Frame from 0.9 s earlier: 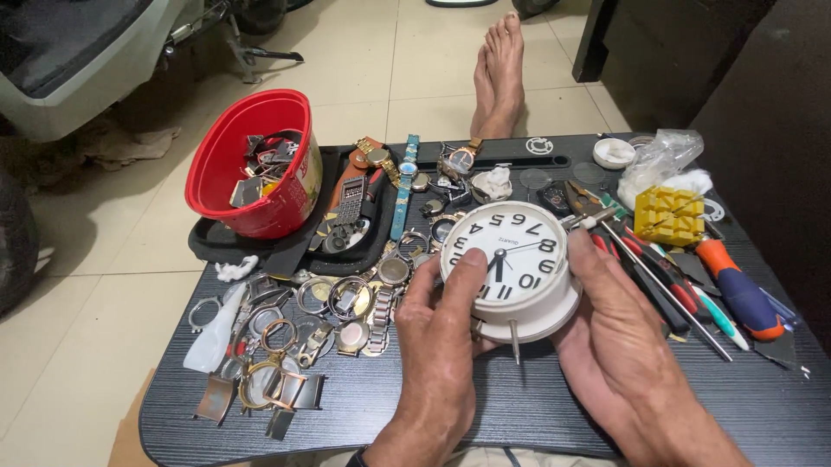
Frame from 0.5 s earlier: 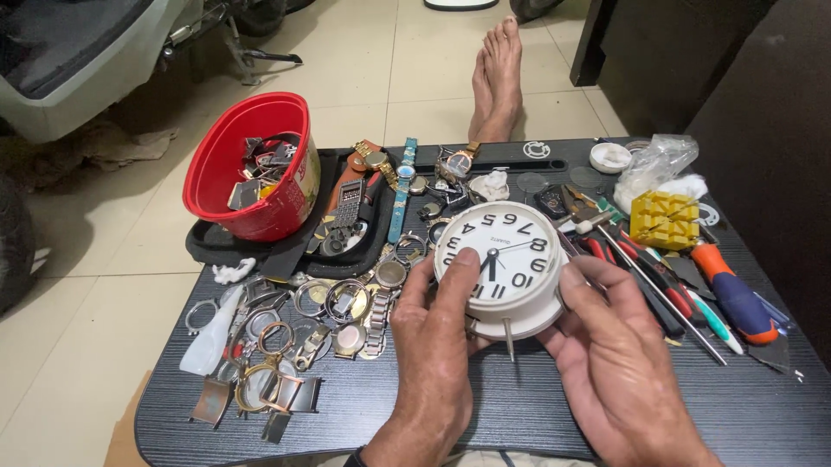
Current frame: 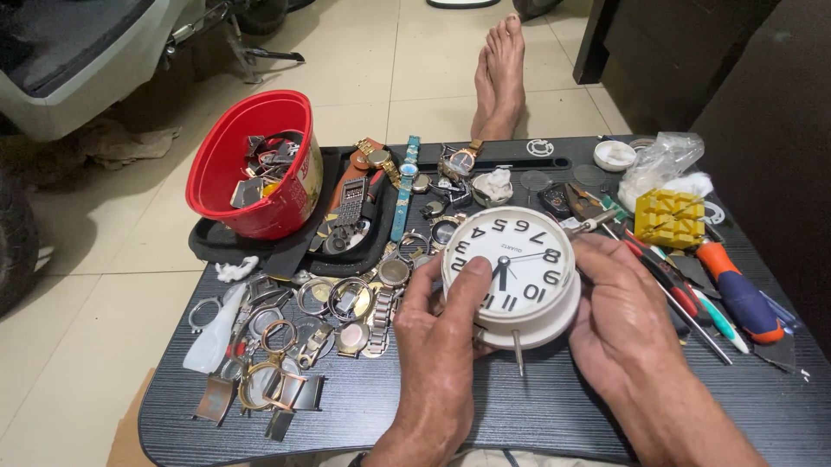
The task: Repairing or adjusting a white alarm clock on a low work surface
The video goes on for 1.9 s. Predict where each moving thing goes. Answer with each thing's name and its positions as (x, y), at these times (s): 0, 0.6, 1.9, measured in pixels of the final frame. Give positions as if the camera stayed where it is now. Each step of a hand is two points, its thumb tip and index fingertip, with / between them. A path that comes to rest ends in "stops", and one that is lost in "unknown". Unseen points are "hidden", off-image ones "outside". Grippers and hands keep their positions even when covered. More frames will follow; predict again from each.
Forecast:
left hand: (481, 274)/(464, 253) (480, 270)/(453, 244) (497, 291)/(472, 243)
right hand: (578, 246)/(571, 232) (579, 277)/(568, 271) (581, 228)/(535, 229)

